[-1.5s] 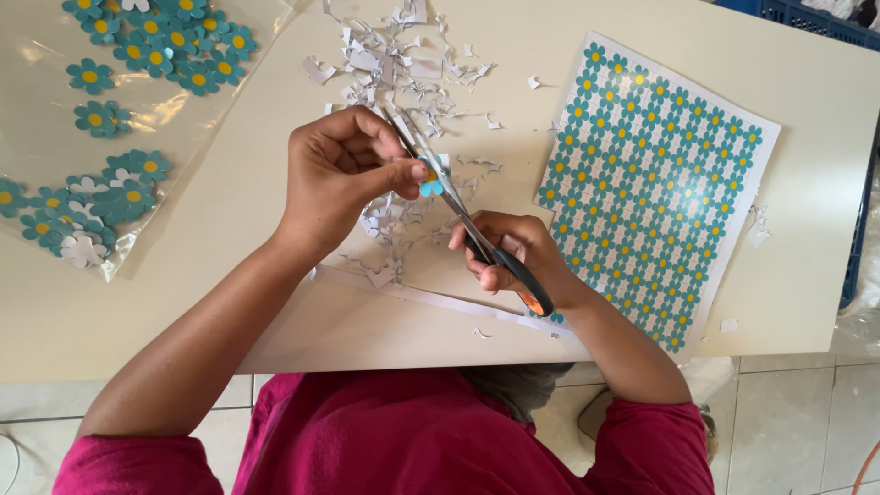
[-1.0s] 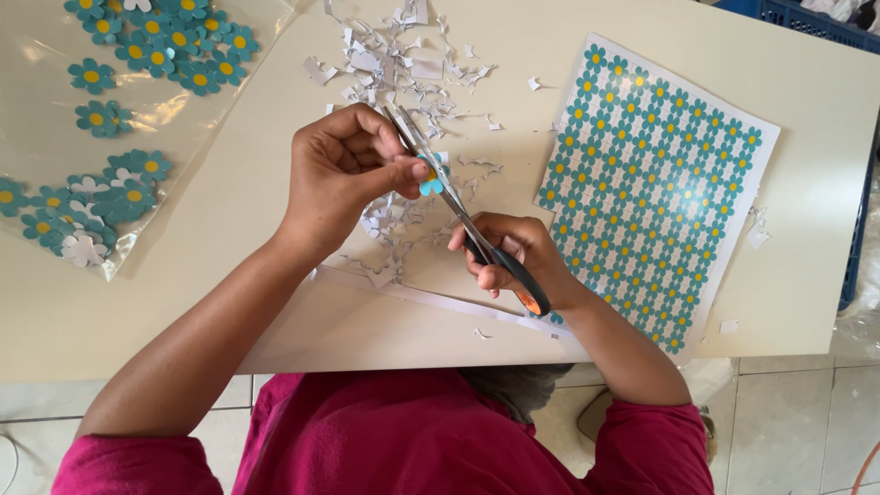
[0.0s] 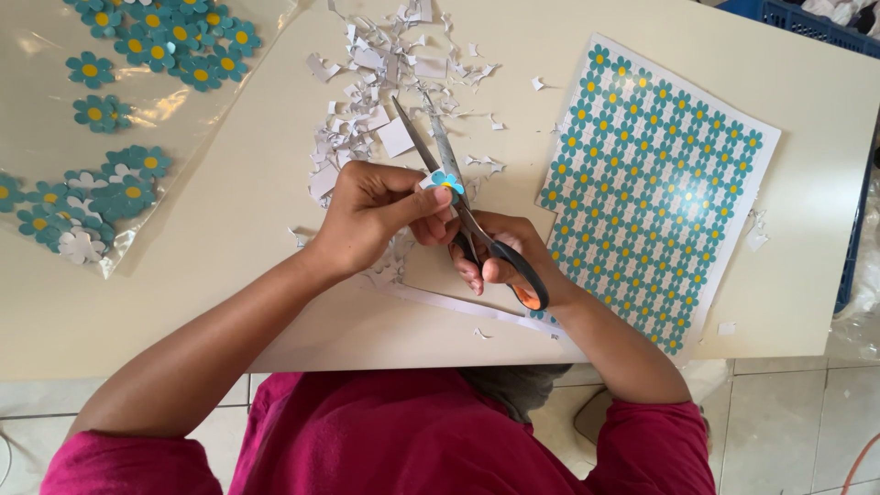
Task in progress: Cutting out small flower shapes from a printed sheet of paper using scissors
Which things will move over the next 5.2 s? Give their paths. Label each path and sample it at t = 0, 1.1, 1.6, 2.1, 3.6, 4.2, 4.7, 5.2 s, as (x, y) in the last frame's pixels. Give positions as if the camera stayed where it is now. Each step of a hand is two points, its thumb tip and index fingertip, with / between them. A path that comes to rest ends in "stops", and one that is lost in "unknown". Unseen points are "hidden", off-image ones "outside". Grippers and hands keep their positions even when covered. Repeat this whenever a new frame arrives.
small teal paper flower: (444, 187) (442, 177) (430, 178) (428, 179) (433, 167) (435, 161) (433, 160) (413, 143)
left hand: (448, 193)/(445, 224) (436, 172)/(441, 194) (429, 162)/(431, 168) (428, 162)/(430, 169) (435, 165)/(426, 150) (433, 163)/(424, 142) (429, 157)/(420, 143) (400, 134)/(403, 123)
right hand: (486, 272)/(448, 242) (470, 270)/(453, 239) (471, 275)/(453, 237) (469, 272)/(452, 233) (472, 278)/(454, 237) (476, 271)/(459, 236) (468, 274)/(455, 241) (492, 273)/(449, 238)

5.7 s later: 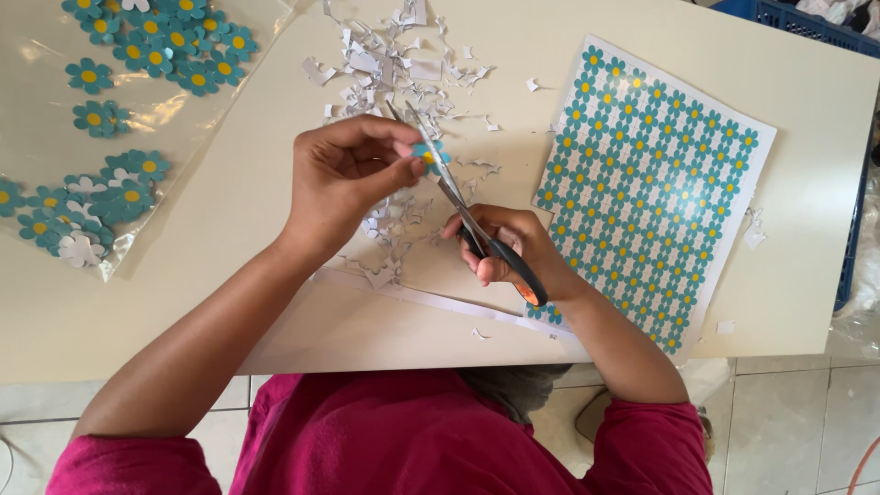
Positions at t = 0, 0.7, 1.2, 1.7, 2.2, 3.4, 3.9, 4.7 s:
scissors with black and orange handles: (466, 216) (463, 216) (463, 213) (465, 213) (464, 216) (453, 221) (453, 216) (525, 177)
small teal paper flower: (429, 157) (430, 155) (432, 155) (432, 153) (433, 156) (432, 165) (429, 161) (465, 207)
left hand: (432, 166)/(420, 137) (418, 164)/(376, 147) (419, 165)/(358, 151) (417, 160)/(350, 162) (419, 167)/(357, 174) (430, 177)/(373, 161) (429, 172)/(381, 142) (457, 215)/(466, 185)
right hand: (472, 277)/(447, 237) (477, 275)/(445, 239) (468, 269)/(447, 237) (467, 263)/(448, 236) (475, 266)/(442, 235) (461, 278)/(429, 237) (454, 270)/(431, 236) (473, 230)/(493, 191)

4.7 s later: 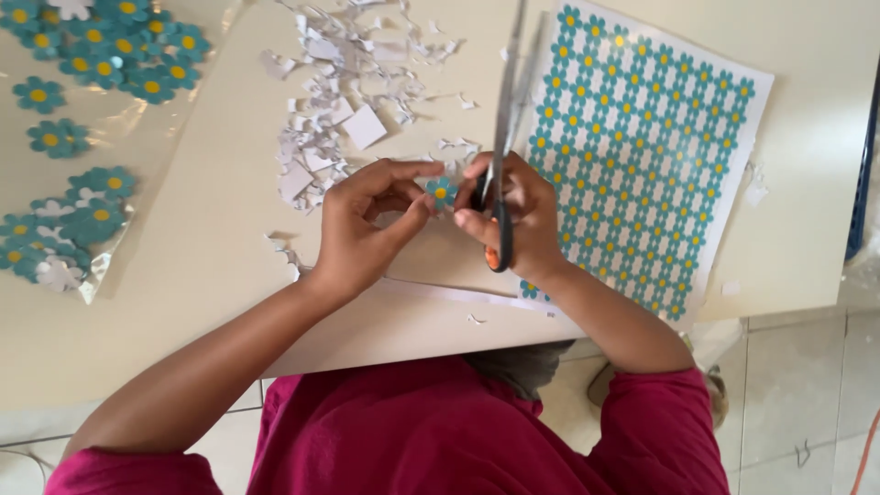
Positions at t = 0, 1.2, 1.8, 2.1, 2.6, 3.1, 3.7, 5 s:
scissors with black and orange handles: (499, 154) (443, 199) (436, 202) stops
small teal paper flower: (440, 193) (397, 165) (404, 175) (405, 175) (393, 165) (385, 168) (378, 159) (380, 151)
left hand: (432, 201)/(438, 169) (398, 170)/(379, 150) (407, 181)/(395, 167) (409, 182)/(396, 168) (398, 173)/(387, 154) (393, 173)/(360, 148) (388, 165)/(361, 154) (373, 150)/(361, 142)
right hand: (451, 215)/(468, 172) (453, 275)/(428, 223) (442, 273)/(421, 226) (435, 265)/(421, 227) (432, 268)/(425, 232) (440, 271)/(423, 232) (438, 265)/(433, 236) (443, 262)/(431, 234)

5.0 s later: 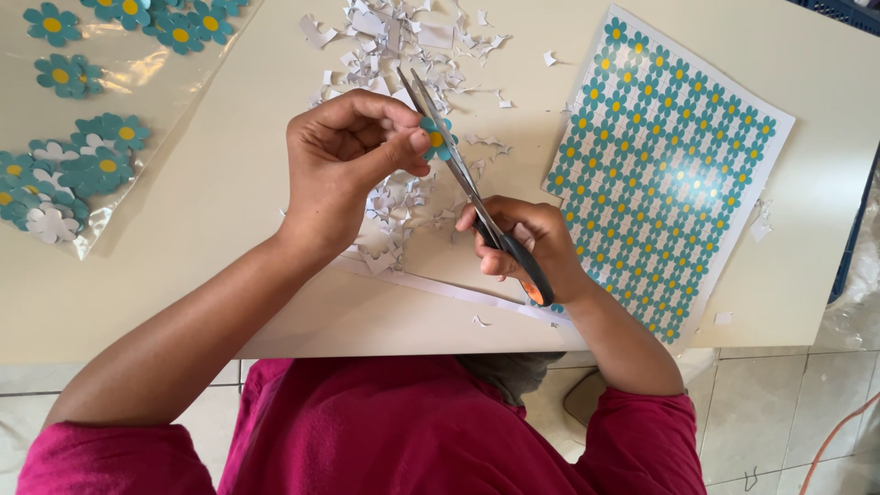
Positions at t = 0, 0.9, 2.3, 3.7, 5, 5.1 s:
scissors with black and orange handles: (474, 198) (475, 201) (473, 195) (552, 166) (485, 199) (481, 200)
small teal paper flower: (435, 139) (439, 144) (438, 139) (483, 208) (446, 170) (448, 168)
left hand: (427, 136)/(416, 127) (432, 139)/(417, 138) (432, 138)/(403, 137) (480, 219)/(478, 199) (449, 173)/(439, 154) (450, 175)/(441, 153)
right hand: (477, 261)/(463, 231) (493, 273)/(455, 233) (479, 261)/(460, 224) (492, 209)/(522, 181) (480, 272)/(466, 223) (482, 278)/(465, 226)

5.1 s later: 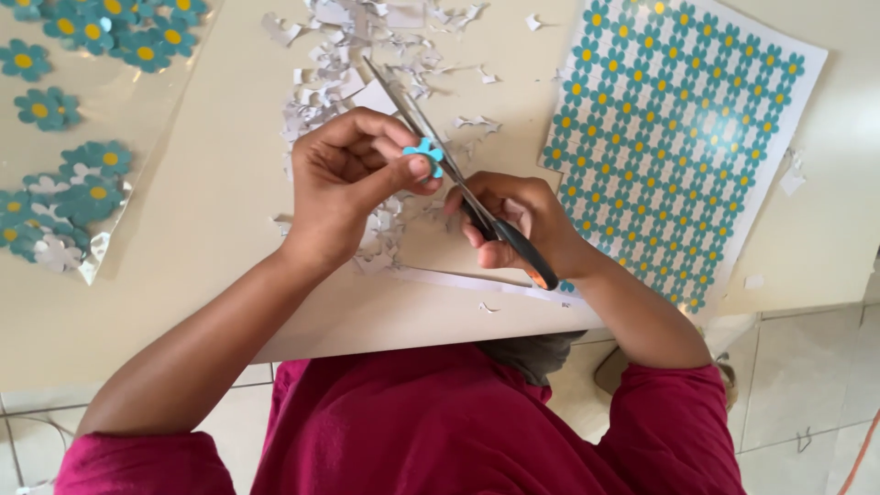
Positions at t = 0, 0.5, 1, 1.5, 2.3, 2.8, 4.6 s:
scissors with black and orange handles: (462, 187) (457, 184) (456, 183) (461, 182) (458, 182) (463, 181) (523, 136)
right hand: (468, 269)/(451, 215) (460, 261)/(447, 213) (460, 260)/(449, 216) (465, 257)/(452, 212) (460, 253)/(448, 213) (463, 248)/(456, 210) (520, 178)/(492, 146)

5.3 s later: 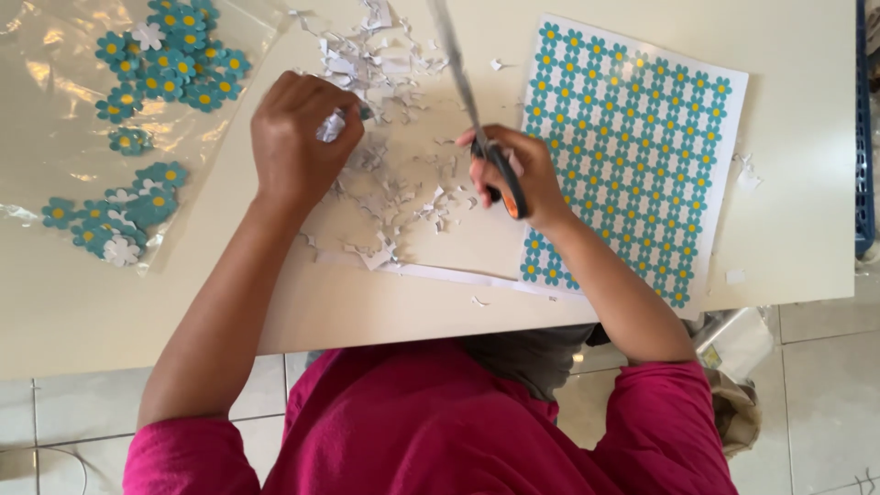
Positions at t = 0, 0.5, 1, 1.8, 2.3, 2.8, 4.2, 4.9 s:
scissors with black and orange handles: (478, 131) (437, 170) (433, 171) (434, 171) (429, 171) (428, 172) (433, 183) (433, 181)
white paper square with a teal flower: (344, 120) (388, 133) (394, 141) (380, 129) (391, 142) (390, 141) (380, 135) (347, 102)
left hand: (347, 102)/(355, 110) (389, 139)/(382, 118) (393, 138)/(369, 142) (378, 133)/(357, 136) (394, 147)/(379, 136) (393, 148)/(377, 133) (380, 132)/(364, 132) (342, 103)/(322, 99)
right hand: (469, 167)/(460, 148) (442, 229)/(423, 184) (445, 221)/(419, 183) (439, 216)/(419, 185) (432, 217)/(417, 194) (429, 221)/(422, 200) (441, 229)/(433, 212) (447, 229)/(429, 205)

